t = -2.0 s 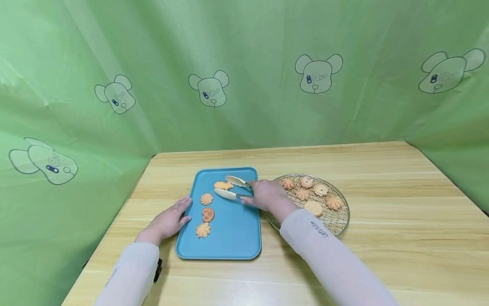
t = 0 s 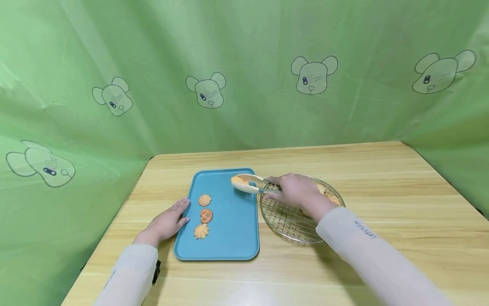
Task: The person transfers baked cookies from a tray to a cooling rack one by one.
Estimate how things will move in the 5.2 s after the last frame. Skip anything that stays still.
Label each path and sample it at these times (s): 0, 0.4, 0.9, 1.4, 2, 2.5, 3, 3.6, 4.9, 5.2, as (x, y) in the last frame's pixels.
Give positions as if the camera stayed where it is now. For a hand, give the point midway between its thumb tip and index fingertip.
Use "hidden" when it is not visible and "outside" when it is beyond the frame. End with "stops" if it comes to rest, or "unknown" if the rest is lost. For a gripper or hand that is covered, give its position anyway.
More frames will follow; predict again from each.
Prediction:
metal tongs with cream tips: (257, 184) (272, 181) (289, 182) (298, 188) (303, 194) (304, 196) (303, 192) (293, 194) (249, 220) (242, 228)
fish-shaped cookie: (240, 181) (252, 176) (266, 177) (275, 185) (278, 191) (280, 194) stops
right hand: (277, 186) (291, 182) (306, 182) (317, 188) (320, 194) (322, 196) (321, 192) (311, 193) (268, 219) (261, 224)

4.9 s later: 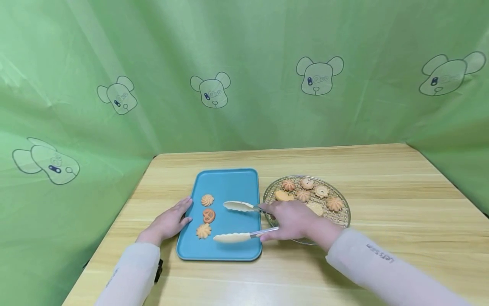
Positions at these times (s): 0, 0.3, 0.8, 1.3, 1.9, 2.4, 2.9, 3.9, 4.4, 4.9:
metal tongs with cream tips: (252, 221) (244, 228) (238, 232) (232, 230) (229, 228) (228, 229) (228, 229) (259, 218) (278, 213) (296, 209)
spiky flower-shaped cookie: (204, 230) (204, 230) (204, 230) (204, 230) (204, 230) (204, 230) (202, 232) (229, 218) (247, 211) (264, 207)
right hand: (271, 220) (264, 225) (257, 229) (252, 228) (247, 226) (246, 227) (247, 228) (276, 217) (296, 213) (314, 210)

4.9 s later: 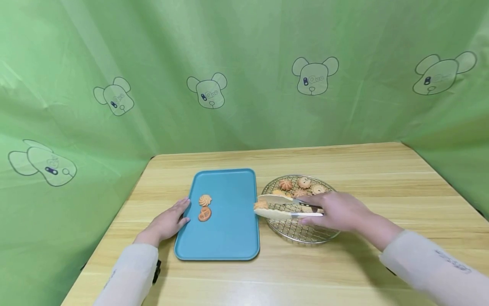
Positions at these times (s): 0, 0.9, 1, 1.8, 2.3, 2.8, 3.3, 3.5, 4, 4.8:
metal tongs with cream tips: (293, 208) (324, 208) (327, 209) (345, 217) (347, 221) (347, 220) (336, 217) (328, 216) (305, 208) (271, 204)
spiky flower-shaped cookie: (261, 207) (291, 206) (294, 206) (309, 219) (311, 225) (312, 228) stops
right hand: (311, 208) (343, 208) (345, 208) (365, 217) (366, 220) (366, 219) (354, 216) (346, 214) (324, 207) (290, 202)

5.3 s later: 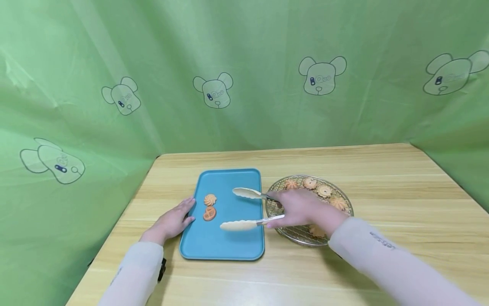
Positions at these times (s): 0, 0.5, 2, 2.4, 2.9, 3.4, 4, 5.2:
metal tongs with cream tips: (260, 209) (244, 214) (232, 213) (231, 213) (235, 208) (255, 201) (276, 198) (312, 204)
brown pretzel-shaped cookie: (210, 214) (210, 214) (210, 214) (208, 214) (209, 208) (227, 200) (246, 198) (279, 204)
right hand: (277, 208) (263, 212) (250, 211) (249, 212) (254, 207) (271, 202) (295, 199) (330, 204)

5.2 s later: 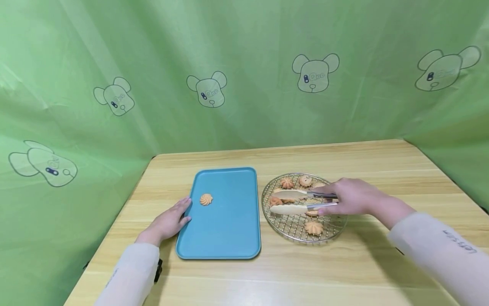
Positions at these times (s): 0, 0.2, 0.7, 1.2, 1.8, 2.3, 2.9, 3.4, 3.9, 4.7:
metal tongs with cream tips: (307, 201) (314, 202) (321, 205) (323, 206) (320, 202) (307, 198) (293, 194) (276, 193) (260, 194) (240, 197)
brown pretzel-shaped cookie: (275, 202) (282, 204) (288, 207) (291, 209) (292, 214) stops
right hand: (325, 201) (331, 202) (338, 204) (340, 205) (339, 200) (326, 197) (312, 193) (294, 191) (278, 193) (258, 196)

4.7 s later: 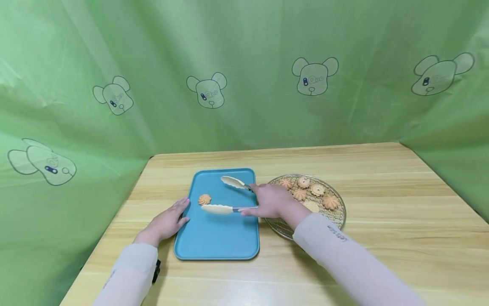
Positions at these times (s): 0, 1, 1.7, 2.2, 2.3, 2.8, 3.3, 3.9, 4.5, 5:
metal tongs with cream tips: (239, 198) (226, 202) (225, 203) (225, 203) (225, 202) (230, 197) (239, 194) (253, 194) (273, 194) (292, 196)
small round swirl cookie: (205, 200) (205, 200) (205, 200) (204, 198) (204, 197) (208, 192) (215, 189) (224, 190) (243, 189) (261, 193)
right hand: (257, 197) (243, 201) (242, 202) (242, 202) (242, 201) (247, 197) (256, 195) (270, 195) (290, 194) (310, 195)

